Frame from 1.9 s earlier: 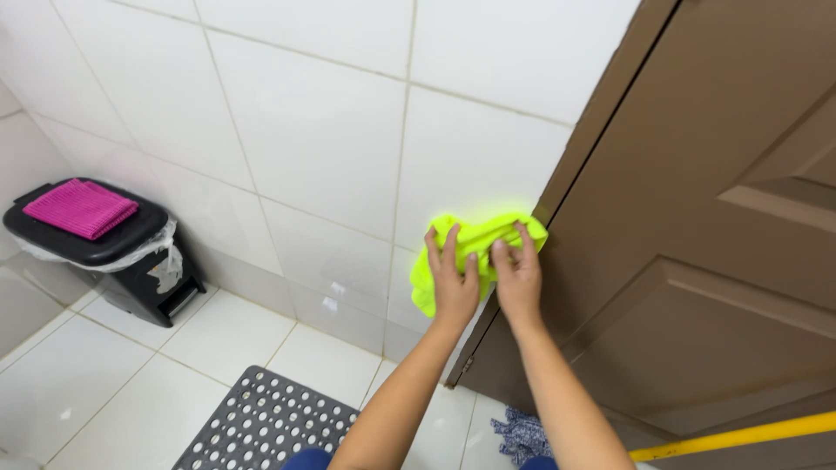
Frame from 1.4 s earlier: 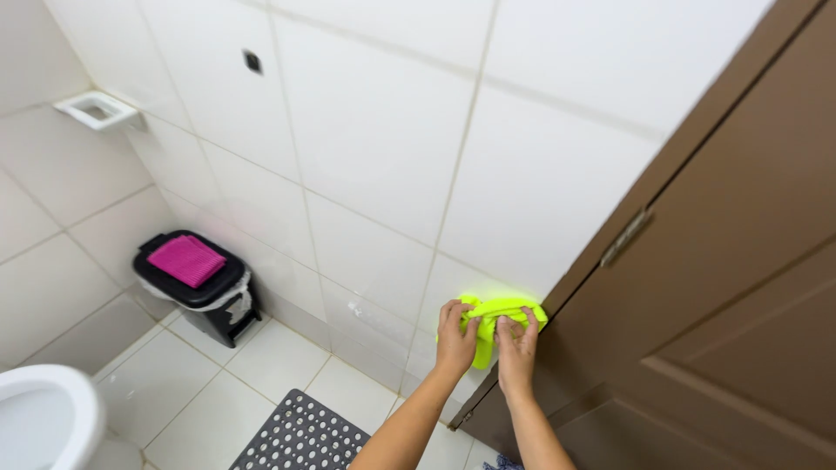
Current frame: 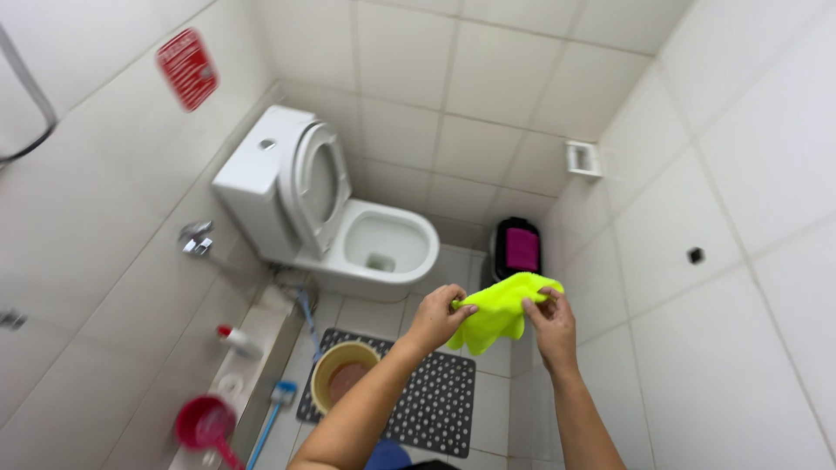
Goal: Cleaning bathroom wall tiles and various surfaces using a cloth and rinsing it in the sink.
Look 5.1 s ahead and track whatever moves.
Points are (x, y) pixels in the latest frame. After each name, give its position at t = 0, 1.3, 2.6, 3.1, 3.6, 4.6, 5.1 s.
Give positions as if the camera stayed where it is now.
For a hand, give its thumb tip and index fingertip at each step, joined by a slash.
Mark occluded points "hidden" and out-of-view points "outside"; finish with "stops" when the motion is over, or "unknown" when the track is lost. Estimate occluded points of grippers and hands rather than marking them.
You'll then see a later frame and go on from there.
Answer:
neon yellow-green cloth: (500, 308) (326, 251) (351, 235) (313, 265) (294, 257) (297, 263) (290, 251)
left hand: (473, 306)/(460, 300) (299, 242)/(299, 244) (326, 222)/(319, 225) (293, 242)/(280, 249) (266, 284)/(254, 293) (243, 301)/(231, 311) (238, 312)/(239, 304)
right hand: (524, 303)/(534, 289) (335, 214)/(328, 206) (347, 222)/(333, 213) (323, 235)/(314, 229) (307, 196)/(297, 196) (321, 206)/(302, 201) (327, 172)/(317, 176)

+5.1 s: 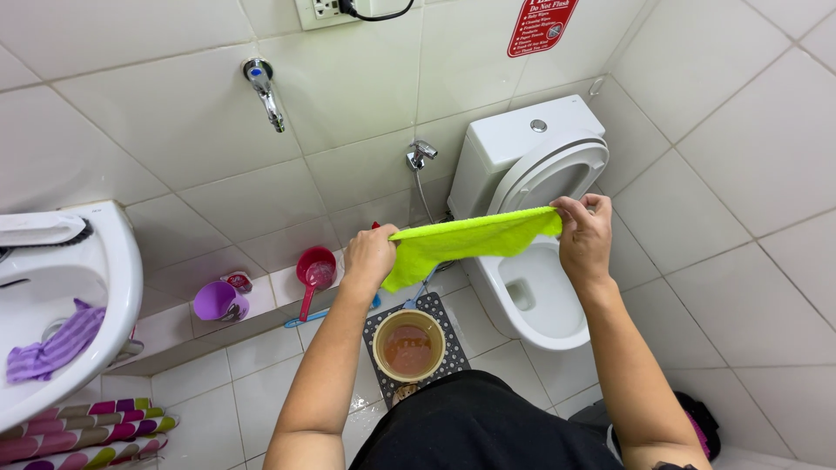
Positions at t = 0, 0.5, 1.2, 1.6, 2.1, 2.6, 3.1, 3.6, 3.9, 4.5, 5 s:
neon yellow-green cloth: (468, 240) (482, 243) (565, 175) (547, 146) (541, 108) (553, 105) (582, 101) (582, 91) (573, 125) (561, 121) (500, 203)
left hand: (391, 243)/(397, 238) (472, 228)/(477, 218) (541, 210)/(529, 193) (529, 128)/(529, 108) (536, 119)/(538, 89) (560, 123)/(564, 106) (572, 117)/(585, 107) (575, 104)/(581, 86) (562, 153)/(576, 135) (549, 153)/(556, 127) (512, 213)/(499, 201)
right hand: (567, 209)/(554, 204) (510, 234)/(503, 225) (586, 157)/(583, 158) (578, 140)/(572, 145) (575, 112)/(578, 106) (588, 126)/(593, 120) (590, 128)/(594, 121) (598, 145)/(594, 140) (585, 148)/(583, 138) (566, 152)/(559, 140) (564, 159)/(563, 135)

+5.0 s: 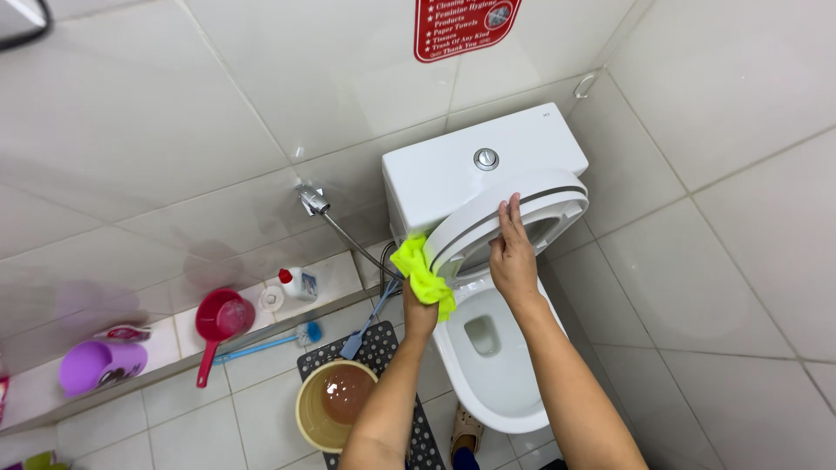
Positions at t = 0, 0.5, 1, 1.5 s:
neon yellow-green cloth: (422, 273) (460, 237) (614, 209) (495, 315)
left hand: (439, 289)/(421, 270) (466, 269)/(460, 246) (578, 226)/(611, 206) (501, 365)/(464, 318)
right hand: (499, 238)/(500, 200) (510, 237)/(505, 202) (664, 234)/(610, 216) (513, 304)/(495, 292)

